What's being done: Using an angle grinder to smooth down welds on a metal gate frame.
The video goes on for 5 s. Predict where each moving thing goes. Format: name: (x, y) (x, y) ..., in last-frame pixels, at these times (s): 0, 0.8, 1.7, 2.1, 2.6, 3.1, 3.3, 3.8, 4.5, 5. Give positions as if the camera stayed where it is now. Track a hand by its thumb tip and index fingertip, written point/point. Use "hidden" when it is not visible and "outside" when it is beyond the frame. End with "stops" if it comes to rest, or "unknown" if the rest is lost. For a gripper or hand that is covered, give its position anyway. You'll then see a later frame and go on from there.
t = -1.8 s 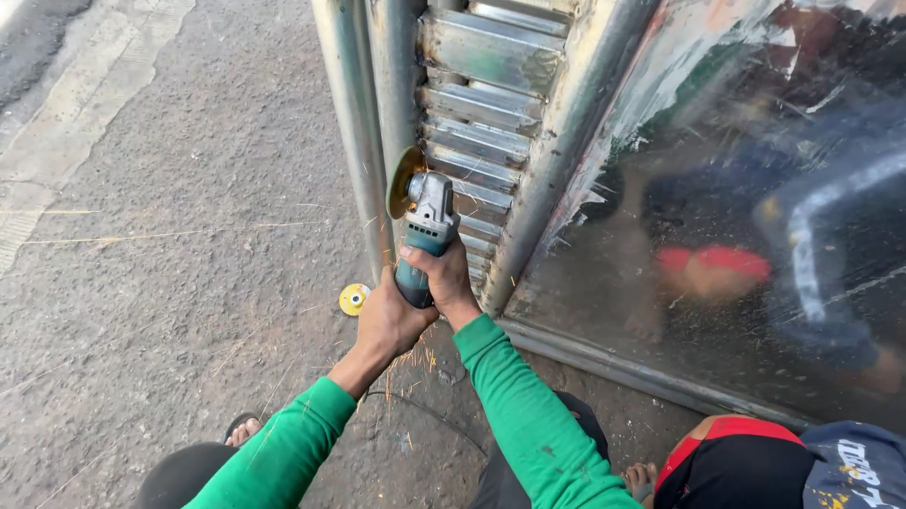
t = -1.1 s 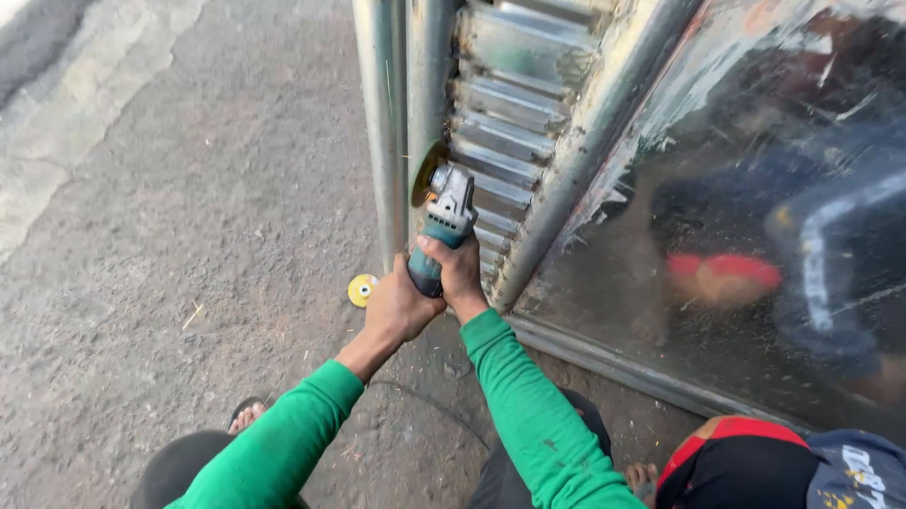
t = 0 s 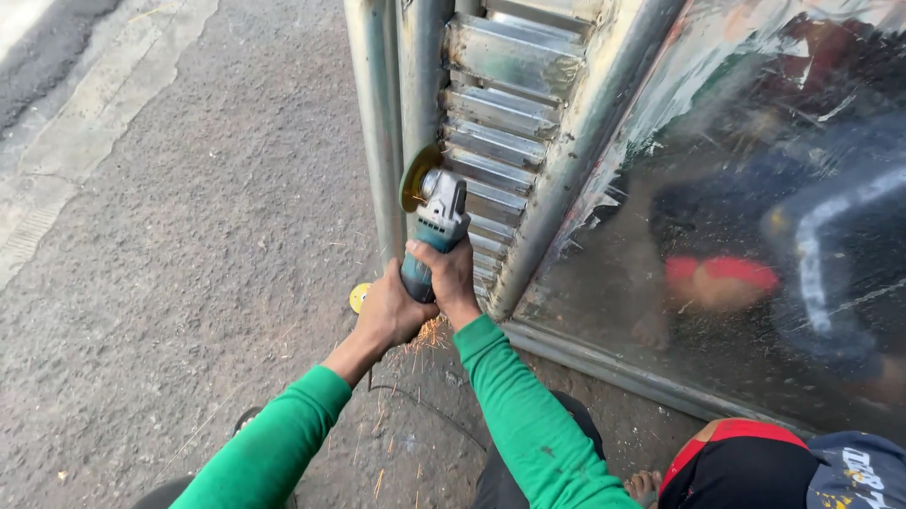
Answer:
teal and silver angle grinder: (435, 225) (447, 230) (437, 208) (438, 203) stops
left hand: (441, 311)/(411, 276) (441, 318)/(416, 279) (448, 293)/(418, 260) stops
right hand: (411, 237)/(430, 227) (412, 244)/(440, 232) (414, 220)/(435, 203) (415, 219)/(433, 205) (414, 224)/(429, 210) (417, 215)/(438, 199) stops

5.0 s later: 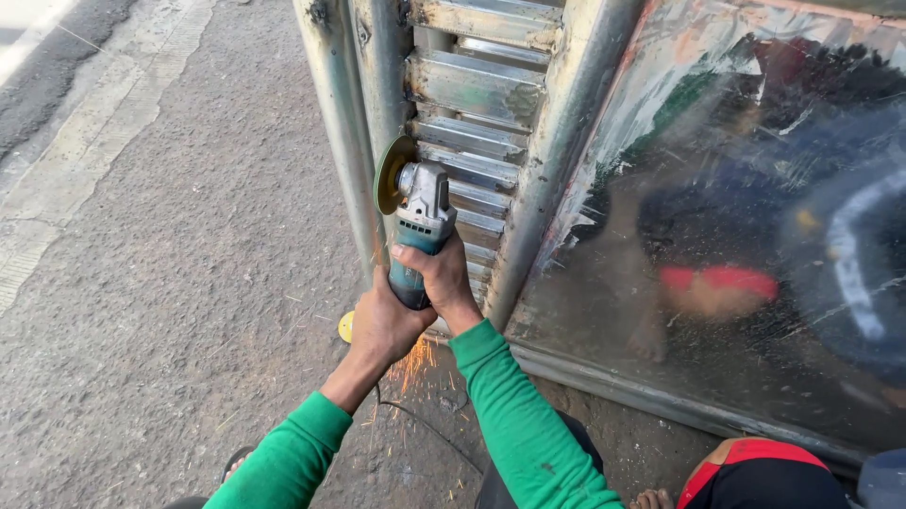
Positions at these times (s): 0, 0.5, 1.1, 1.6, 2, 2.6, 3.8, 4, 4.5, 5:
teal and silver angle grinder: (419, 225) (415, 227) (417, 236) (418, 231) (417, 232) (409, 225) (412, 206) (415, 197) stops
left hand: (433, 311)/(398, 281) (429, 318)/(395, 283) (432, 330)/(395, 296) (430, 323)/(397, 285) (423, 327)/(389, 287) (420, 321)/(389, 282) (429, 299)/(396, 269) (432, 293)/(394, 263) stops
right hand: (391, 243)/(412, 228) (389, 243)/(412, 227) (385, 253)/(409, 245) (391, 247)/(415, 237) (383, 249)/(411, 237) (372, 244)/(404, 229) (381, 223)/(409, 195) stops

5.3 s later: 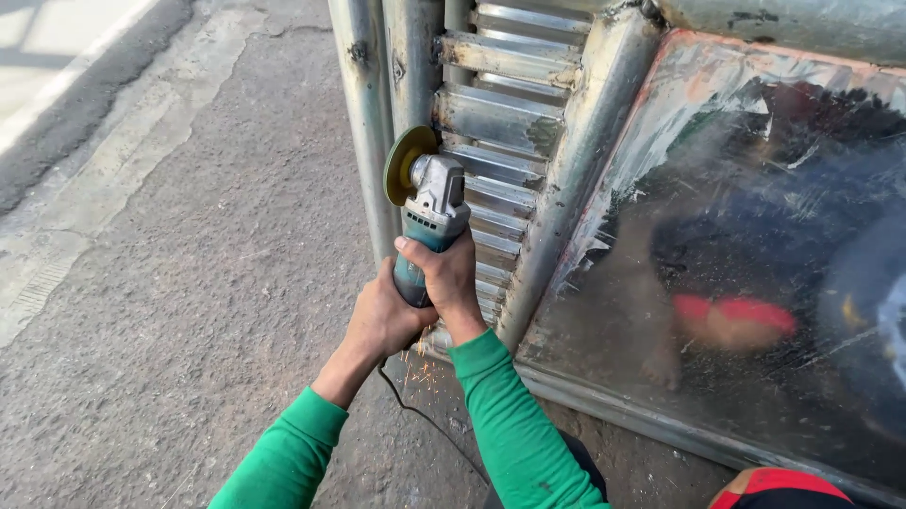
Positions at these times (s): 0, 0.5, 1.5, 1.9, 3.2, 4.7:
teal and silver angle grinder: (428, 218) (422, 216) (430, 218) (429, 224) (430, 221) (441, 186)
left hand: (440, 313)/(409, 275) (439, 316)/(408, 272) (436, 314)/(404, 273) (446, 316)/(412, 282) (441, 319)/(408, 279) (449, 295)/(416, 255)
right hand: (394, 235)/(425, 215) (383, 234)/(416, 217) (392, 239)/(420, 223) (407, 242)/(428, 226) (398, 240)/(427, 218) (401, 208)/(430, 194)

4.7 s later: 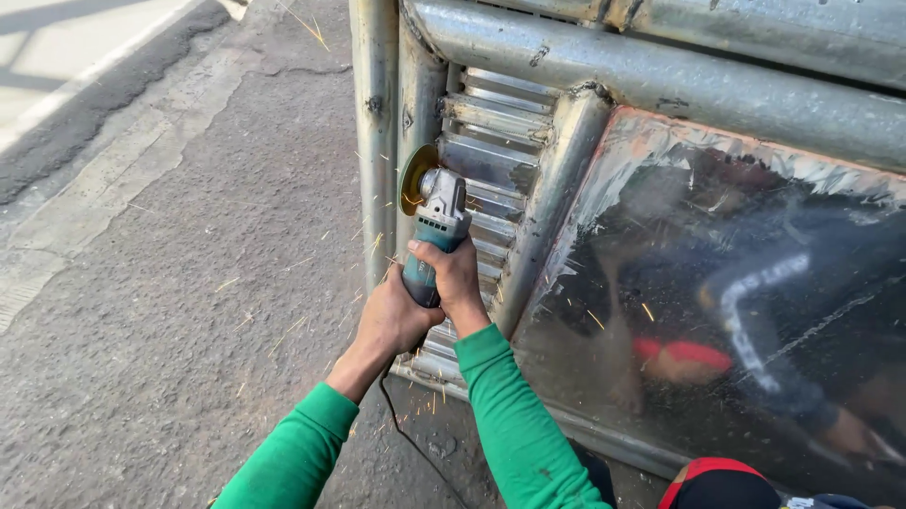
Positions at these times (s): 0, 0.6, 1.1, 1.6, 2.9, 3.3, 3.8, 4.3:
left hand: (441, 317)/(411, 283) (449, 310)/(410, 272) (446, 312)/(406, 278) (450, 315)/(408, 281) (445, 312)/(410, 274) (443, 318)/(408, 283) (453, 305)/(416, 272) (453, 301)/(418, 278)
right hand: (402, 240)/(426, 229) (404, 227)/(425, 218) (405, 228)/(423, 223) (405, 232)/(422, 224) (407, 228)/(435, 213) (405, 238)/(424, 230) (413, 223)/(427, 215) (422, 233)/(432, 228)

